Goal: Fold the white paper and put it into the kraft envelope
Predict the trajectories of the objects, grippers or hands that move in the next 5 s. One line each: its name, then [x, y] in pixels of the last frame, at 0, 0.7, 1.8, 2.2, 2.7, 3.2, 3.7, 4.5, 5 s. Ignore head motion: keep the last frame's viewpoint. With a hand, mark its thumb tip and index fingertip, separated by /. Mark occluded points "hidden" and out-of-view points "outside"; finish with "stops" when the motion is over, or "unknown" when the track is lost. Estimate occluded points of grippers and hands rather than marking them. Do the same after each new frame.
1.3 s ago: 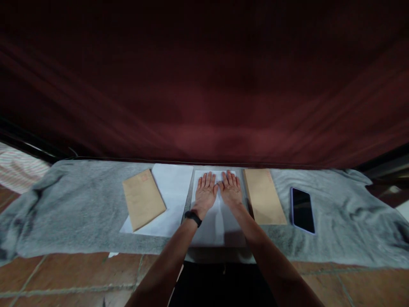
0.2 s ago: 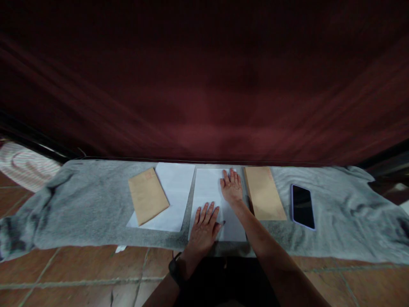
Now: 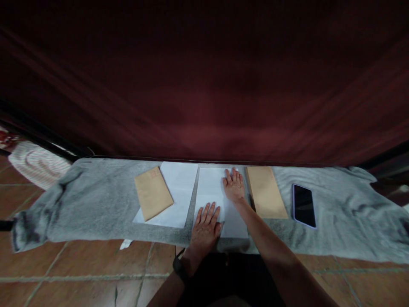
left hand: [219, 224]/[220, 209] [214, 225]/[215, 209] [216, 249]/[218, 230] [215, 245]/[212, 226] [222, 220]/[217, 204] [215, 217]/[209, 201] [215, 217]/[209, 201] [214, 221]/[210, 205] [213, 223]/[210, 207]
right hand: [225, 178]/[228, 170] [222, 229]/[225, 212] [231, 247]/[229, 229] [237, 249]/[238, 230] [236, 248]/[238, 229] [228, 228]/[227, 212] [227, 216]/[231, 202] stops

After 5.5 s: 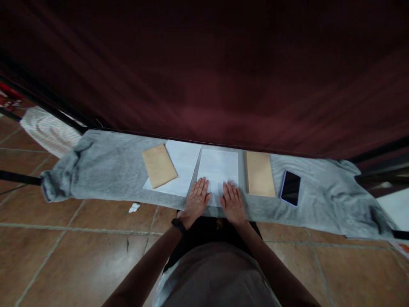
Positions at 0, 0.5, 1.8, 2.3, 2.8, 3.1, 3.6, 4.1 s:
white paper sheet: [218, 176] [218, 176] [217, 186] [216, 192] [217, 190] [217, 195] [218, 188] [218, 185]
left hand: [210, 195]/[209, 182] [209, 208]/[209, 193] [198, 216]/[206, 210] [193, 213]/[199, 210] [193, 211]/[199, 210] [193, 213]/[202, 206] [195, 204]/[198, 203] [198, 191]/[197, 196]
right hand: [222, 198]/[224, 186] [228, 212]/[230, 197] [236, 215]/[227, 211] [236, 221]/[231, 215] [238, 216]/[231, 213] [242, 217]/[230, 209] [239, 209]/[234, 207] [237, 195]/[236, 200]

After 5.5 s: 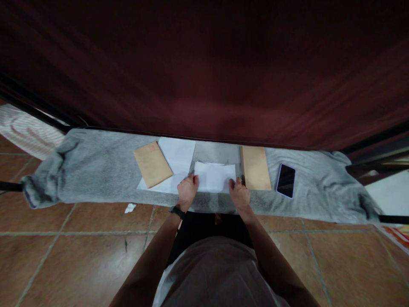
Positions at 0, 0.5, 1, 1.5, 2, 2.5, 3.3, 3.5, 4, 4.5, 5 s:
left hand: [196, 177]/[193, 179] [196, 177]/[193, 178] [197, 176]/[194, 178] [198, 176]/[195, 177] [197, 177]/[195, 175] [216, 193]/[216, 180] [213, 197]/[212, 182] [213, 197]/[213, 182] [212, 197]/[214, 182] [214, 199]/[214, 184] [213, 194]/[216, 185]
right hand: [232, 183]/[238, 180] [231, 184]/[238, 178] [231, 186]/[236, 179] [216, 188]/[217, 177] [217, 190]/[218, 179] [219, 191]/[217, 179] [223, 191]/[226, 180] stops

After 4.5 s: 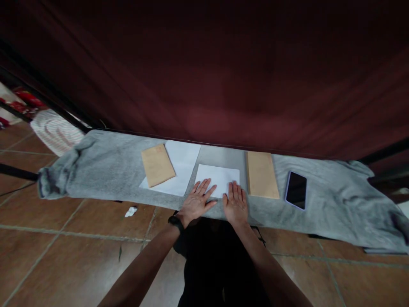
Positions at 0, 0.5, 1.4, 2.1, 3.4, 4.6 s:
left hand: [215, 203]/[217, 187] [215, 197]/[219, 189] [217, 188]/[220, 176] [213, 179]/[213, 167] [211, 179]/[209, 168] [211, 189]/[211, 177]
right hand: [226, 196]/[231, 184] [226, 195]/[230, 184] [219, 184]/[219, 174] [224, 181]/[228, 171] [221, 179]/[228, 170] [220, 191]/[224, 179]

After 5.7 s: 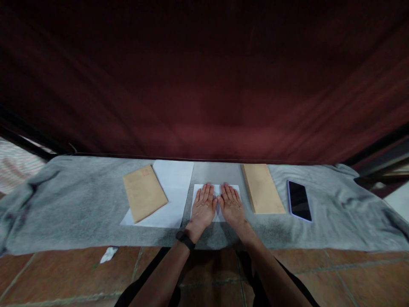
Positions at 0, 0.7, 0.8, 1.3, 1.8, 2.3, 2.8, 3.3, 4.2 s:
white paper sheet: [217, 202] [217, 202] [217, 202] [216, 204] [218, 196] [219, 187] [219, 198] stops
left hand: [214, 200]/[212, 187] [207, 196]/[206, 185] [206, 194]/[207, 183] [204, 194]/[206, 184] [204, 184]/[206, 182] [198, 197]/[206, 198] [197, 212]/[207, 212] [216, 203]/[219, 192] [208, 195]/[205, 183]
right hand: [221, 198]/[222, 187] [229, 192]/[226, 183] [229, 191]/[226, 183] [229, 192]/[228, 184] [233, 182]/[230, 182] [237, 195]/[233, 196] [236, 211]/[232, 214] [228, 202]/[224, 194] [228, 199]/[232, 187]

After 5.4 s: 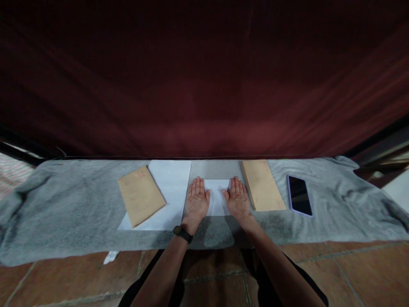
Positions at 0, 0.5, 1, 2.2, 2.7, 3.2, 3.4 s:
left hand: [207, 192]/[201, 180] [207, 192]/[200, 181] [207, 192]/[201, 180] [217, 206]/[217, 191] [212, 205]/[211, 190] [219, 211]/[218, 196] [216, 211]/[217, 196]
right hand: [224, 192]/[233, 180] [223, 195]/[228, 181] [222, 199]/[227, 186] [227, 201]/[232, 187] [220, 215]/[220, 199] [225, 208]/[224, 194] [223, 208]/[221, 195]

